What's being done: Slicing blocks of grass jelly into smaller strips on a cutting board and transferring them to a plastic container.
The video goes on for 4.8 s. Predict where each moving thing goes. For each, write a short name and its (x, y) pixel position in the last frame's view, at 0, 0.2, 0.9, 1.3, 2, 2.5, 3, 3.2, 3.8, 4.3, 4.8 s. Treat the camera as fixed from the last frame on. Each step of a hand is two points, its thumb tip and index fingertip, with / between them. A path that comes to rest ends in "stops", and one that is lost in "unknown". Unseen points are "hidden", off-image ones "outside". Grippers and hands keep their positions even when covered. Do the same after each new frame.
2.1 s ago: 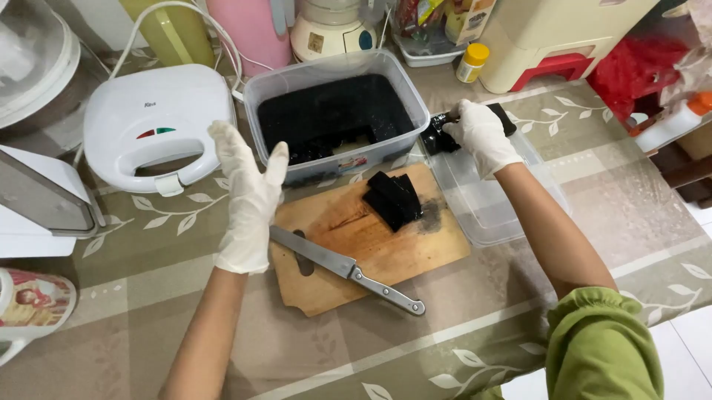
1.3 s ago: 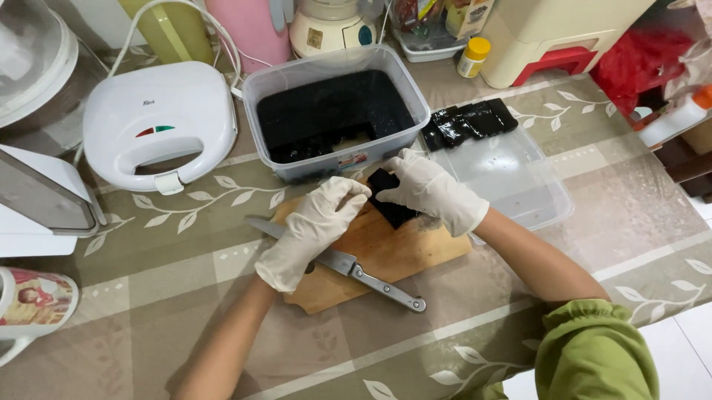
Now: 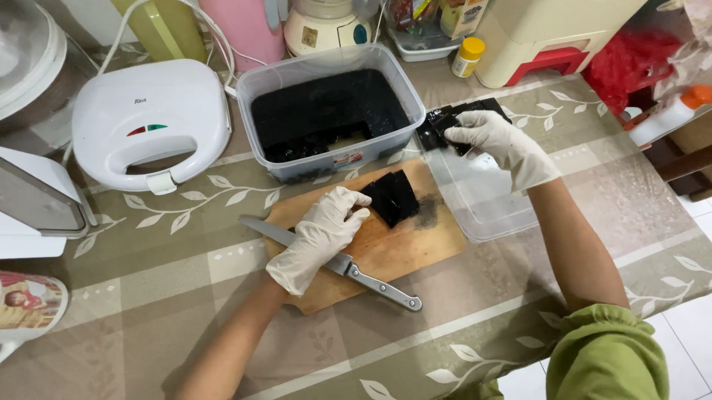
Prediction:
black grass jelly slice: (456, 133) (472, 120) stops
black grass jelly slice: (398, 193) (398, 193) (398, 193) (398, 193) (386, 190) (388, 190) (413, 170) (438, 168) (485, 117) (478, 120) (476, 120)
left hand: (367, 208)/(370, 201) (367, 209)/(368, 201) (366, 210)/(368, 202) (366, 208)/(367, 201) (378, 205)/(365, 186) (381, 200)/(375, 189) (417, 165)/(410, 155) (438, 148)/(426, 135) (403, 210)/(398, 171) (396, 214)/(390, 185) (386, 213)/(382, 195)
right hand: (441, 135)/(445, 132) (454, 120)/(459, 116) (456, 121)/(461, 111) (465, 124)/(466, 114) (386, 217)/(388, 188) (383, 218)/(384, 188) (405, 186)/(404, 172) (433, 168)/(426, 161) (476, 109)/(479, 108) (469, 118)/(474, 109) (478, 119)/(481, 110)

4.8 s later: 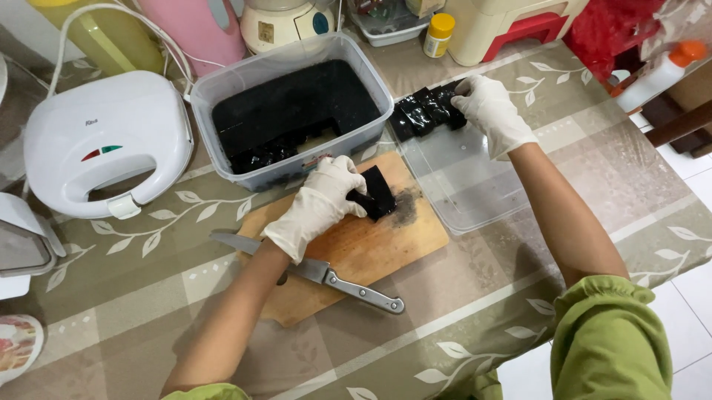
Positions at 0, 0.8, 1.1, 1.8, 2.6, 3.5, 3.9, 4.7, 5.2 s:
black grass jelly slice: (370, 189) (394, 176) (431, 166) (488, 99) (475, 98) (469, 98) (460, 105) stops
narrow black grass jelly piece: (384, 209) (384, 209) (384, 209) (384, 209) (384, 209) (384, 201) (372, 203) (327, 219) (329, 222)
left hand: (363, 214)/(357, 196) (404, 185)/(399, 166) (429, 166)/(426, 141) (403, 176)/(402, 162) (373, 204)/(385, 176) (367, 203)/(386, 167) (359, 205)/(363, 184) (319, 214)/(315, 209) (302, 233)/(307, 224)
right hand: (454, 103)/(457, 92) (397, 181)/(386, 161) (427, 166)/(417, 160) (475, 88)/(472, 85) (469, 103)/(469, 83) (465, 109)/(468, 90) (383, 202)/(380, 176) (345, 210)/(351, 207) (357, 216)/(356, 214)

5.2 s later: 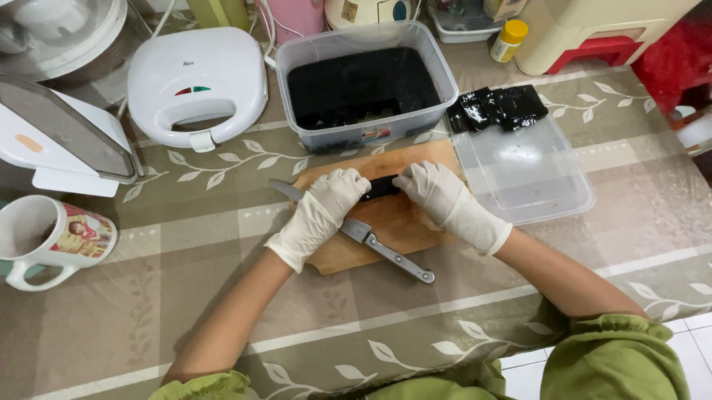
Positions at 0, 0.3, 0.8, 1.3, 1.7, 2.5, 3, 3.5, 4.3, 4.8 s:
steel kitchen knife: (360, 231) (360, 231) (360, 231) (359, 230) (350, 222) (417, 164) (414, 170) (416, 167) (421, 163) (415, 170)
left hand: (351, 196)/(359, 188) (366, 207)/(366, 178) (359, 196)/(359, 166) (306, 169)/(303, 151) (331, 175)/(329, 163) (416, 225)/(395, 188) (414, 226)/(395, 188) (410, 230)/(391, 204) (410, 225)/(393, 188) (410, 226)/(393, 189)
right hand: (405, 189)/(405, 187) (406, 181)/(393, 174) (403, 182)/(396, 173) (359, 254)/(359, 225) (367, 240)/(360, 227) (426, 165)/(422, 162) (424, 171)/(424, 167) (422, 166)/(422, 165) (427, 162)/(427, 159) (424, 171)/(423, 168)

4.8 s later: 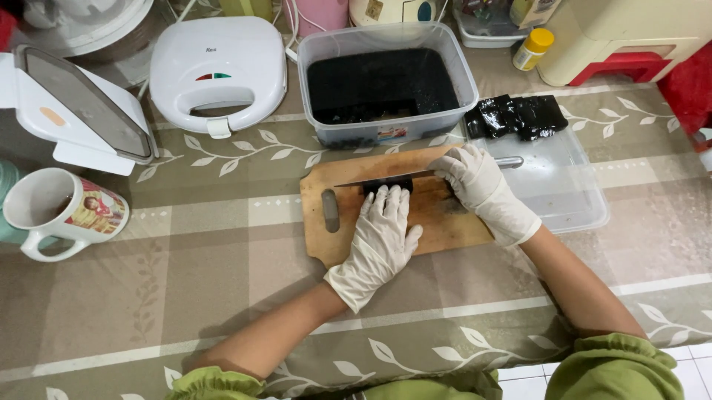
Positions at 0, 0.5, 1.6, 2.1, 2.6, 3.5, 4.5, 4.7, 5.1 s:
steel kitchen knife: (428, 173) (426, 174) (419, 176) (417, 177) (441, 174) (453, 170) (437, 178) stops
right hand: (437, 174)/(437, 171) (439, 174)/(435, 173) (435, 178)/(435, 176) (434, 182)/(430, 178) (455, 177)/(450, 177) (470, 177)/(469, 175) (451, 181)/(443, 177) stops

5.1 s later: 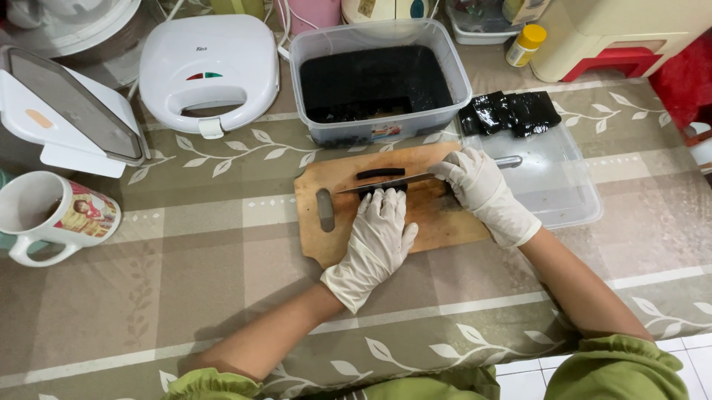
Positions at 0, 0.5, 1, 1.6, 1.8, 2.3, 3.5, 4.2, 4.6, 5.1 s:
steel kitchen knife: (429, 176) (422, 177) (420, 178) (433, 174) (435, 172) (417, 207) (414, 215) stops
thin black grass jelly strip: (380, 172) (380, 172) (380, 172) (380, 172) (380, 172) (380, 172) (388, 172) (367, 153) (341, 130) (358, 144)
thin black grass jelly strip: hidden hidden hidden (385, 178) (385, 178) (385, 178) (385, 178) (380, 179) (378, 178) (419, 163)
left hand: (415, 225)/(402, 192) (415, 226)/(401, 192) (415, 225)/(401, 190) (416, 227)/(401, 192) (416, 225)/(403, 191) (377, 171)/(373, 159) (381, 185)/(379, 169) (370, 148)/(371, 141) (350, 136)/(349, 128) (360, 142)/(359, 135)
right hand: (446, 177)/(437, 174) (438, 180)/(431, 177) (433, 183)/(432, 182) (451, 177)/(443, 176) (452, 175)/(442, 174) (431, 219)/(419, 202) (413, 195)/(413, 180) (398, 185)/(393, 166) (386, 189)/(378, 172) (424, 166)/(420, 152)

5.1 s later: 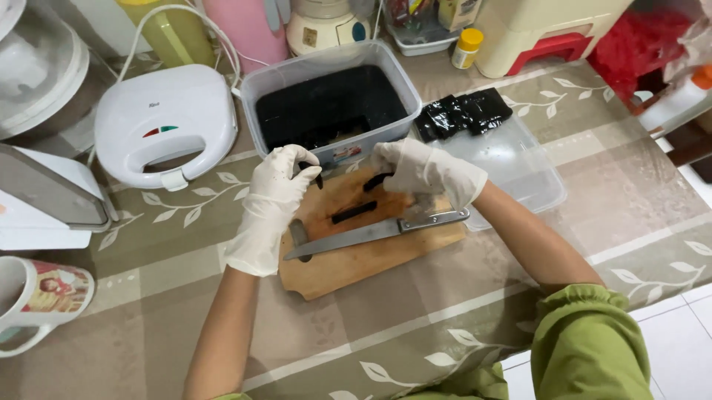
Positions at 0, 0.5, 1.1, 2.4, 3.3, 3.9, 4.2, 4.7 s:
narrow black grass jelly piece: (354, 211) (354, 211) (354, 211) hidden (356, 215) (356, 213) (392, 198) (486, 178)
thin black grass jelly strip: (313, 173) (394, 170) (495, 179) (487, 179) (487, 179) (487, 179) (487, 179) hidden
thin black grass jelly strip: (377, 180) (476, 162) (505, 161) (500, 173) (500, 173) (500, 173) (500, 173) hidden
left hand: (319, 170)/(316, 162) (397, 169)/(397, 161) (485, 179)/(487, 170) (410, 174)/(408, 161) (346, 225)/(338, 215) (343, 223)/(340, 213) (379, 202)/(374, 197) (475, 185)/(473, 176)
right hand: (386, 181)/(379, 168) (484, 169)/(483, 155) (504, 170)/(500, 153) (480, 167)/(481, 152) (365, 222)/(362, 207) (368, 220)/(360, 207) (408, 205)/(398, 191) (505, 188)/(497, 168)

